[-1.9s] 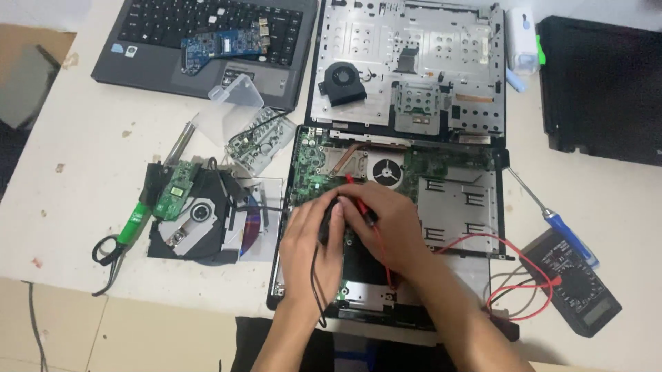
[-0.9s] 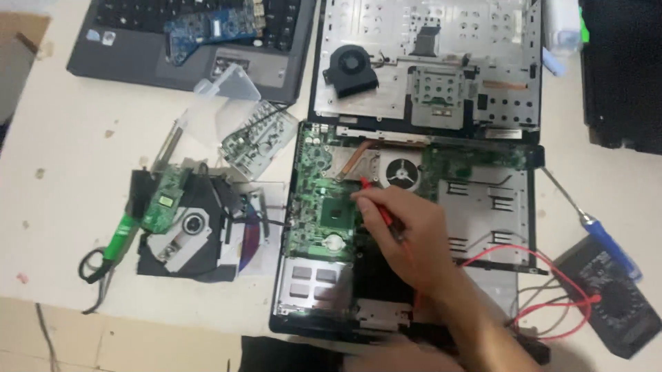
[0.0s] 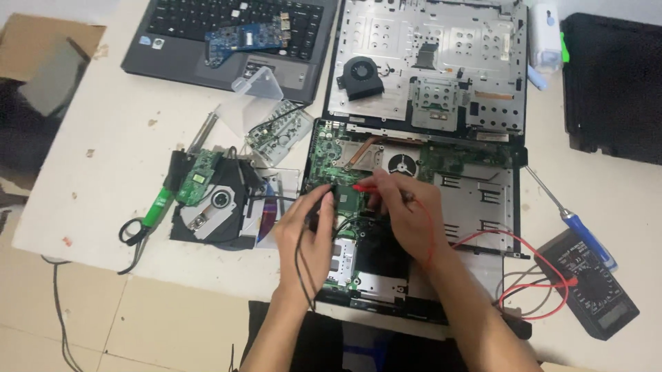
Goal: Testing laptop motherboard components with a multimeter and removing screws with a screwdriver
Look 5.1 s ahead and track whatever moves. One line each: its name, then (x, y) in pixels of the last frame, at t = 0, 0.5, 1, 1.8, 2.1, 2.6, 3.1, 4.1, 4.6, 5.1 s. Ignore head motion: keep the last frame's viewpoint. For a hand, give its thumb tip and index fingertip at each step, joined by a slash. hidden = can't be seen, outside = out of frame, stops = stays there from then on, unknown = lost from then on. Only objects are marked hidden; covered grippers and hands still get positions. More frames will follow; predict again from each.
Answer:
red multimeter probe: (379, 190) (379, 185) (375, 189) (400, 194) (397, 186) (466, 194) stops
black multimeter probe: (318, 204) (325, 206) (330, 201) (351, 176) (344, 176) (369, 178) (389, 187) (389, 192) stops
left hand: (330, 197)/(332, 188) (336, 196)/(337, 183) (338, 194)/(341, 181) (362, 172)/(367, 165) (356, 171)/(362, 171) (389, 170)/(397, 172) (405, 185)/(411, 181) (404, 190)/(410, 184) (407, 193)/(412, 182) (407, 193)/(414, 180)
right hand: (382, 168)/(360, 178) (382, 165)/(363, 174) (366, 173)/(361, 171) (390, 173)/(382, 182) (387, 168)/(382, 183) (465, 166)/(440, 190) (464, 169)/(443, 187) (452, 175)/(437, 184) (457, 173)/(441, 181) (450, 173)/(437, 179)

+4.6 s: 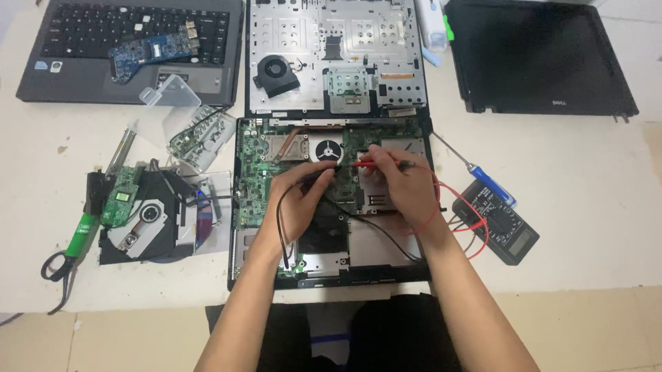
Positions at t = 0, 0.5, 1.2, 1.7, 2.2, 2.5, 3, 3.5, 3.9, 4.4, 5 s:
red multimeter probe: (380, 163) (380, 164) (378, 161) (378, 160) (398, 130) (385, 131) (387, 130) (388, 129) (390, 128) (391, 129) (383, 131)
right hand: (371, 147)/(362, 157) (365, 148)/(357, 156) (365, 148)/(355, 151) (361, 149)/(354, 147) (382, 130)/(385, 128) (371, 125)/(370, 133) (373, 127)/(374, 132) (372, 126)/(372, 132) (377, 121)/(377, 127) (379, 120)/(377, 130) (367, 124)/(368, 122)

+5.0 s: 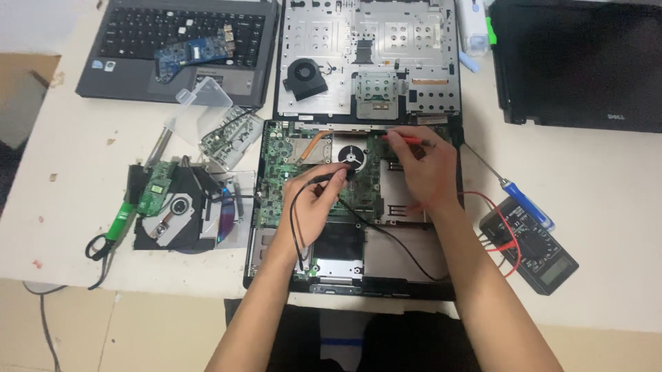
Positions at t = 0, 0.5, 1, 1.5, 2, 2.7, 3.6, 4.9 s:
black multimeter probe: (328, 177) (239, 144) (244, 141) (248, 149) (272, 178) (264, 181) stops
left hand: (341, 171)/(348, 167) (256, 139)/(257, 144) (261, 134)/(264, 135) (264, 145)/(265, 142) (281, 170)/(281, 157) (273, 169)/(279, 155) stops

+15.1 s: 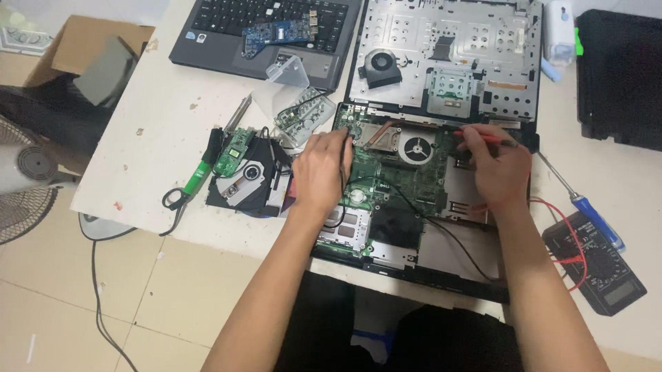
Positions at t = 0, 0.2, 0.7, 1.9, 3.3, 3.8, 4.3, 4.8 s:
red multimeter probe: (485, 137) (485, 138) (489, 138) (484, 141) (434, 184) stops
black multimeter probe: (343, 153) (342, 150) (345, 149) (352, 170) (397, 195) stops
blue-handled screwdriver: (578, 200) (578, 200) (578, 200) (578, 200) (582, 204) (616, 197) (464, 179) (464, 181)
left hand: (351, 140)/(348, 132) (350, 140)/(347, 133) (352, 139)/(347, 133) (364, 159)/(360, 149) (387, 133)/(386, 116) (397, 137)/(398, 119) (426, 137)/(435, 115) (433, 133)/(446, 119)
right hand: (472, 130)/(464, 130) (470, 130)/(465, 132) (477, 126)/(467, 132) (471, 133)/(463, 146) (579, 208)/(588, 211) (603, 198)/(623, 193) (455, 178)/(462, 182) (455, 182)/(461, 188)

